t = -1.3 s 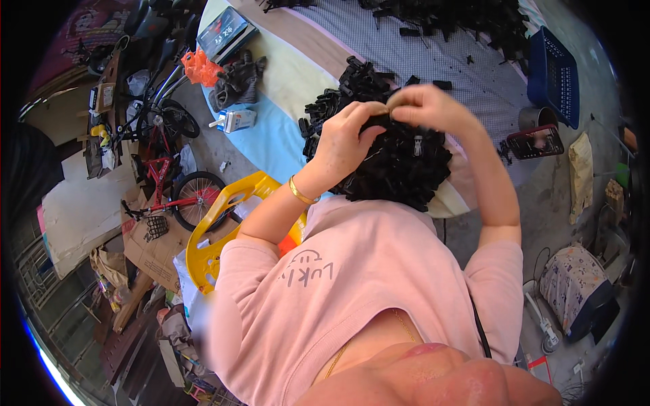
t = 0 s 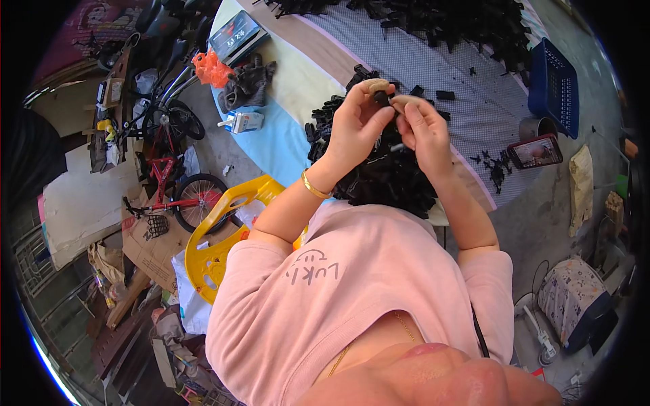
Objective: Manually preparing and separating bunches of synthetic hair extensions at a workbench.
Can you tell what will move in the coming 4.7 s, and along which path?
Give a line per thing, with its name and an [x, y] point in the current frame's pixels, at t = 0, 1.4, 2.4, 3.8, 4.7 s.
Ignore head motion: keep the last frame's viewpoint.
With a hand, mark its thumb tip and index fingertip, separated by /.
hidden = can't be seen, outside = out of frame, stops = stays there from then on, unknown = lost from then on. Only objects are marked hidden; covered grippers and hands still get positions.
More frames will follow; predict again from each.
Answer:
small metal trimming blade: [397, 107] [426, 135] [401, 132] [425, 118] [415, 151]
small black plastic piece: [381, 98] [404, 148] [390, 129] hidden hidden
small black plastic piece: hidden hidden hidden [414, 111] [392, 152]
left hand: [390, 113]/[383, 83] [388, 157]/[400, 131] [395, 139]/[394, 120] [407, 121]/[411, 96] [400, 170]/[410, 128]
right hand: [406, 106]/[395, 99] [416, 145]/[414, 137] [407, 132]/[407, 134] [415, 121]/[417, 109] [395, 161]/[405, 150]

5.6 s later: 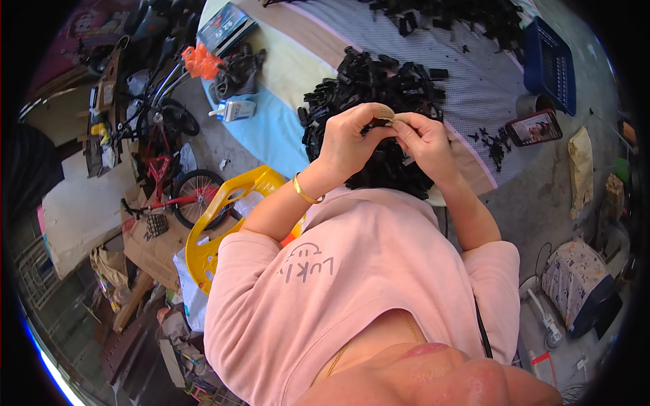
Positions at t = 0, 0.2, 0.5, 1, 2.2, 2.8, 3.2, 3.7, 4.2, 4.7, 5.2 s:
small metal trimming blade: [391, 122] [412, 118] [423, 139] hidden [441, 84] [421, 96] [402, 112] [395, 120] [420, 129] [406, 123] [398, 125]
small black plastic piece: [379, 123] [386, 119] [404, 154] [397, 141] hidden hidden hidden hidden hidden hidden hidden
small black plastic piece: hidden hidden hidden hidden [433, 91] [407, 96] [396, 105] [392, 114] [397, 124] [395, 122] [388, 128]
left hand: [386, 131]/[386, 109] [390, 136]/[390, 97] [386, 181]/[402, 114] [394, 148]/[390, 135] [376, 124]/[375, 102] [413, 122]/[404, 75] [395, 115]/[394, 97] [391, 122]/[391, 112] [391, 117]/[401, 102] [405, 141]/[404, 111] [395, 136]/[395, 118]
right hand: [394, 125]/[387, 123] [398, 129]/[399, 118] [409, 152]/[411, 139] [408, 135]/[406, 124] [428, 93]/[437, 86] [412, 104]/[415, 90] [411, 111]/[404, 111] [401, 120]/[397, 123] [413, 134]/[421, 128] [409, 127]/[405, 122] [403, 127]/[396, 129]

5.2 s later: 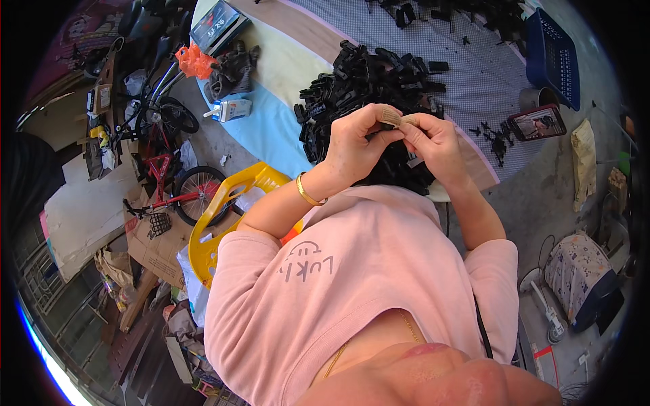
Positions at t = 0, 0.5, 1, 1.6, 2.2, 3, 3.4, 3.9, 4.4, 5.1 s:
small metal trimming blade: [398, 123] [409, 108] [420, 92] [407, 104] [405, 111] [417, 125] [408, 119] hidden hidden [413, 111]
small black plastic piece: hidden [421, 68] [407, 79] [397, 98] [401, 109] [400, 123] [400, 112] hidden hidden hidden
small black plastic piece: hidden hidden hidden hidden hidden hidden hidden hidden [403, 14] [397, 103]
left hand: [395, 134]/[395, 116] [387, 128]/[390, 103] [410, 114]/[398, 59] [402, 115]/[398, 87] [395, 118]/[397, 103] [403, 144]/[410, 107] [408, 129]/[410, 102] [388, 121]/[391, 94] [391, 137]/[394, 110] [405, 139]/[412, 89]
right hand: [403, 125]/[396, 127] [421, 69]/[433, 72] [406, 96]/[404, 91] [414, 106]/[407, 105] [406, 114]/[403, 122] [403, 132]/[409, 120] [416, 122]/[406, 120] [403, 87]/[398, 81] [406, 20]/[415, 19] [402, 121]/[401, 113]

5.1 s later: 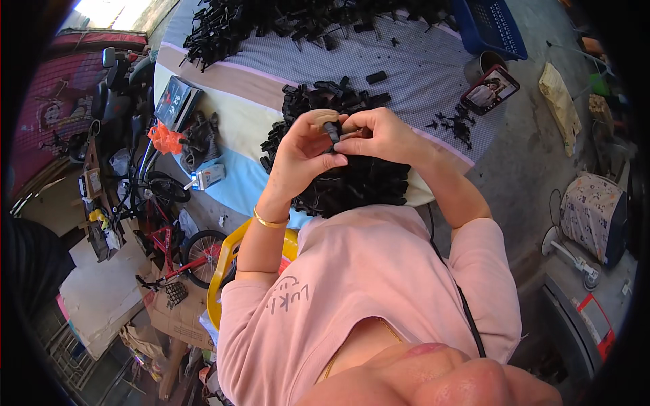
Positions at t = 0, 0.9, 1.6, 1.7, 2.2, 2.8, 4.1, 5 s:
small metal trimming blade: [350, 134] [341, 137] [352, 137] [351, 138] [354, 140] [358, 143] [346, 149] hidden
small black plastic piece: [332, 133] [330, 138] [341, 135] [341, 136] [336, 144] [344, 153] [337, 150] hidden
left hand: [348, 163]/[340, 115] [343, 144]/[336, 127] [354, 148]/[345, 122] [352, 147]/[343, 123] [339, 152]/[340, 130] [345, 160]/[340, 134] [349, 157]/[339, 143] [328, 164]/[333, 154]
right hand: [342, 148]/[341, 140] [348, 136]/[341, 139] [358, 140]/[351, 139] [358, 140]/[351, 139] [365, 141]/[357, 140] [347, 160]/[352, 143] [353, 150]/[352, 150] [331, 43]/[334, 38]

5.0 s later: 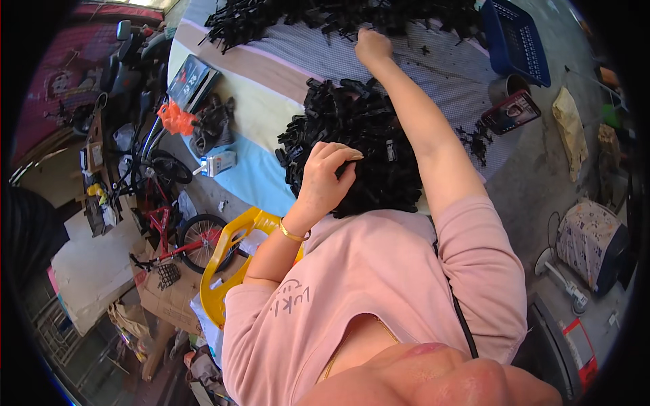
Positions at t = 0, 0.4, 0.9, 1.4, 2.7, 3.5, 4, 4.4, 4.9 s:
small metal trimming blade: hidden hidden hidden [403, 136] [384, 153] [401, 144] [375, 158] [375, 158] [410, 106]
small black plastic piece: [354, 36] [361, 58] [362, 142] [355, 142] [378, 159] [371, 150] [368, 153] [366, 160] [351, 150]
left hand: [350, 166]/[358, 157] [343, 139]/[340, 119] [344, 129]/[358, 111] [362, 154]/[360, 129] [375, 170]/[377, 132] [374, 164]/[369, 155] [371, 164]/[369, 145] [369, 163]/[369, 150] [359, 154]/[359, 141]
right hand: [361, 42]/[365, 37] [377, 70]/[378, 61] [384, 141]/[381, 137] [395, 144]/[392, 136] [373, 163]/[378, 148] [395, 154]/[390, 147] [382, 160]/[381, 161] [380, 160]/[379, 164] [410, 118]/[406, 106]

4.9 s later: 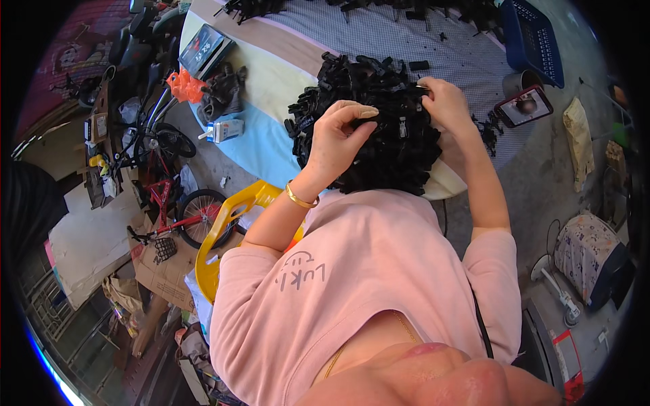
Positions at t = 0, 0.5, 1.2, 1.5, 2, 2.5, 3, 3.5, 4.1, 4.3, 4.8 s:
small metal trimming blade: [424, 87] [409, 96] [379, 115] [375, 122] [393, 115] [387, 117] [382, 119] [376, 120] [379, 103] [379, 97] [381, 84]
small black plastic piece: hidden [405, 88] [363, 110] [366, 118] [374, 122] [388, 146] [377, 116] [368, 120] hidden hidden hidden
small black plastic piece: hidden hidden hidden hidden hidden hidden hidden hidden [409, 16] [414, 18] [363, 79]
left hand: [371, 126]/[372, 112] [369, 137]/[373, 105] [374, 123]/[367, 97] [374, 130]/[371, 108] [377, 128]/[369, 91] [369, 164]/[383, 117] [380, 134]/[373, 120] [373, 129]/[371, 114] [367, 140]/[371, 120] [371, 146]/[373, 124] [379, 107]/[362, 60]
right hand: [423, 99]/[419, 87] [406, 96]/[408, 86] [387, 114]/[376, 111] [381, 121]/[374, 122] [383, 127]/[381, 116] [400, 141]/[394, 130] [395, 124]/[388, 123] [383, 120]/[382, 128] [414, 30]/[412, 18] [419, 23]/[418, 13] [369, 85]/[367, 82]

